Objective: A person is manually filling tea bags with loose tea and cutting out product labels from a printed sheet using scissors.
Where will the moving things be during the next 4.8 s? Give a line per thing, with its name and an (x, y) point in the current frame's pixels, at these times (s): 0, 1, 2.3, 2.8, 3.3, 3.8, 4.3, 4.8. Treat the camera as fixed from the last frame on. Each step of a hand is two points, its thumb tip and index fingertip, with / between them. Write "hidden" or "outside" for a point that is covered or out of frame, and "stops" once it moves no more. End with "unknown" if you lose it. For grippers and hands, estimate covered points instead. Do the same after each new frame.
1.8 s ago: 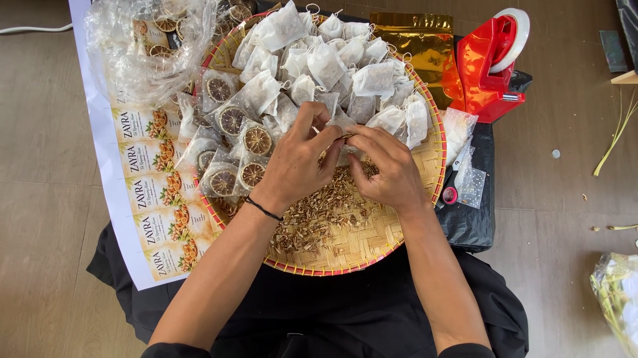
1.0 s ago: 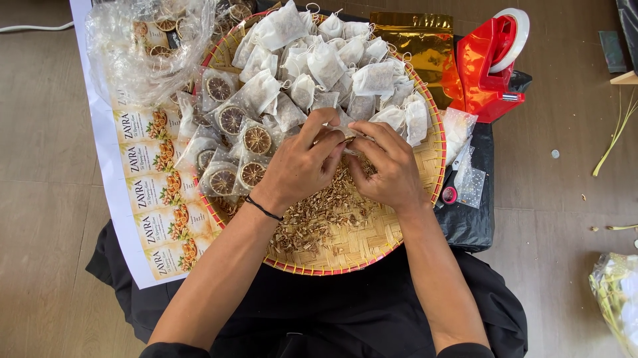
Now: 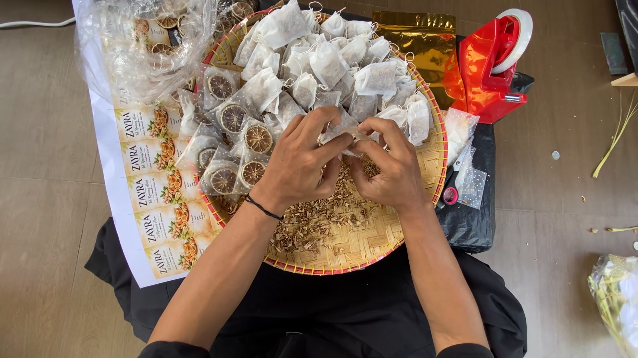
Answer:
clear packet with tea bag and citrus slice: (341, 133) (344, 135) (345, 132) (348, 135) (347, 143) (347, 143) (347, 145) (347, 149)
left hand: (337, 147)/(346, 144) (327, 155)/(351, 140) (344, 153)/(347, 110) (348, 149)/(342, 96) (347, 148)/(352, 128) (340, 147)/(348, 135) (334, 142)/(342, 135) (337, 142)/(350, 132)
right hand: (353, 155)/(354, 153) (352, 156)/(350, 150) (359, 149)/(352, 139) (362, 143)/(354, 137) (363, 144)/(359, 139) (358, 146)/(352, 141) stops

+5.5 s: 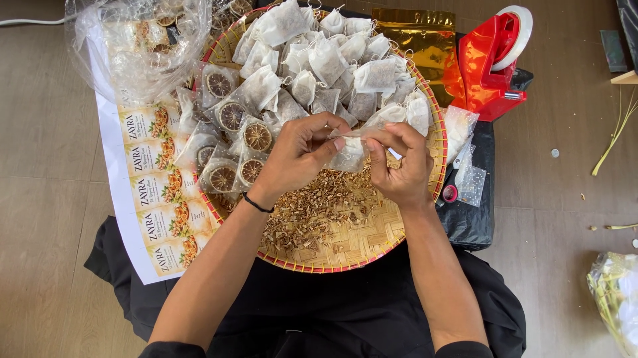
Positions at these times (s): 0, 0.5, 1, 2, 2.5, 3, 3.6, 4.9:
left hand: (336, 141)/(349, 135) (337, 140)/(353, 131) (332, 143)/(352, 136) (333, 146)/(347, 150) (329, 146)/(345, 151) (345, 152)/(339, 159) (348, 153)/(330, 166) (340, 153)/(333, 152)
right hand: (372, 141)/(389, 126) (368, 145)/(391, 122) (374, 145)/(386, 123) (369, 142)/(358, 149) (373, 141)/(356, 148) (375, 160)/(357, 147) (357, 157)/(357, 149) (364, 151)/(359, 141)

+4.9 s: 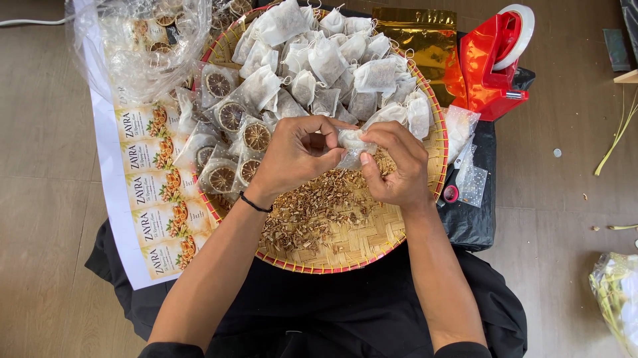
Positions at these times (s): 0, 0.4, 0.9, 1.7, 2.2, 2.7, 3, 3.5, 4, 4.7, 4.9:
clear packet with tea bag and citrus slice: (352, 148) (353, 147) (353, 146) (357, 143) (353, 148) (355, 150) (354, 147) (359, 143) (357, 142) (357, 136) (355, 136)
left hand: (340, 153)/(333, 151) (339, 153)/(335, 147) (333, 150)/(335, 147) (336, 143)/(346, 140) (338, 138)/(352, 135) (338, 138)/(352, 133) (340, 136)/(353, 129) (339, 135)/(349, 127) (337, 131)/(347, 126) (332, 127)/(342, 123) (332, 127)/(342, 124)
right hand: (365, 150)/(359, 140) (368, 146)/(362, 137) (368, 143)/(364, 131) (369, 145)/(364, 139) (374, 141)/(366, 144) (378, 138)/(372, 147) (371, 143)/(368, 146) (381, 138)/(372, 144) stops

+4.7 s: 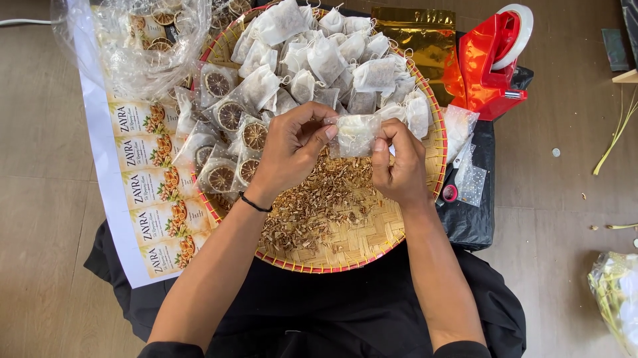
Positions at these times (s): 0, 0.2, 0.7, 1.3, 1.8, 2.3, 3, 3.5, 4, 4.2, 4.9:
clear packet with tea bag and citrus slice: (355, 135) (353, 135) (354, 136) (357, 139) (356, 144) (358, 142) (357, 126) (310, 139) (304, 148) (301, 151) (292, 163)
left hand: (330, 126)/(340, 122) (330, 126)/(340, 123) (332, 129)/(341, 126) (332, 129)/(344, 125) (337, 136)/(347, 131) (334, 132)/(349, 128) (357, 168)/(384, 157) (362, 208)/(385, 182) (344, 171)/(353, 150) (346, 156)/(353, 136) (215, 152)/(213, 141)
right hand: (378, 138)/(374, 148) (379, 136)/(374, 145) (375, 133)/(369, 141) (382, 136)/(374, 147) (374, 143)/(370, 134) (367, 147)/(366, 138) (365, 140)/(372, 133) (319, 157)/(318, 146) (423, 150)/(423, 139) (465, 173)/(470, 164) (454, 181)/(462, 182)

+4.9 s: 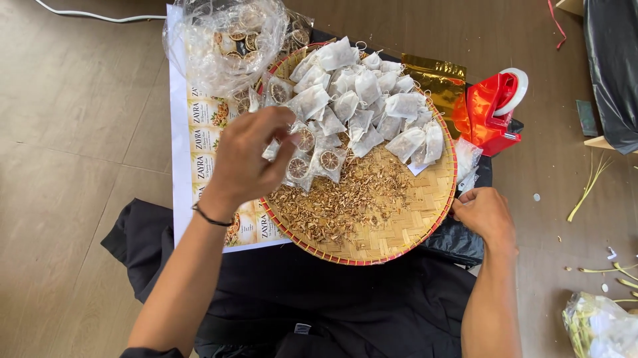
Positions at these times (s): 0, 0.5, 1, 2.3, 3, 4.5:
black-handled scissors: (458, 202) (461, 198) (478, 193) (359, 203) (379, 191) (431, 175)
large printed ZAYRA label sheet: (204, 144) (204, 144) (221, 154) (207, 152) (105, 169) (360, 140)
left hand: (295, 134)/(299, 124) (218, 136)/(204, 116) (202, 134)/(168, 114) (175, 121)/(176, 106) (50, 180)/(41, 157) (308, 228)/(312, 171)
right hand: (455, 204)/(461, 207) (458, 203)/(463, 210) (474, 205)/(493, 213) (367, 229)/(374, 212) (381, 219)/(380, 199) (399, 187)/(419, 176)

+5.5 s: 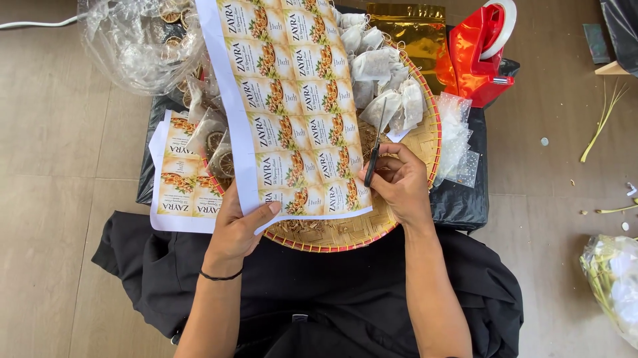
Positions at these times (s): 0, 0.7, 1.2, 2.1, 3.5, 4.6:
black-handled scissors: (377, 147) (378, 144) (394, 147) (406, 142) (349, 209) (353, 204)
large printed ZAYRA label sheet: (291, 107) (294, 107) (299, 106) (317, 84) (266, 74) (283, 88)
left hand: (277, 210)/(268, 166) (281, 209)/(281, 173) (272, 211)/(269, 163) (302, 165)/(300, 150) (284, 160)/(274, 142) (322, 168)/(314, 145)
right hand: (360, 172)/(374, 151) (367, 169)/(378, 154) (379, 163)/(393, 148) (383, 155)/(402, 144) (356, 242)/(349, 221) (361, 240)/(346, 221)

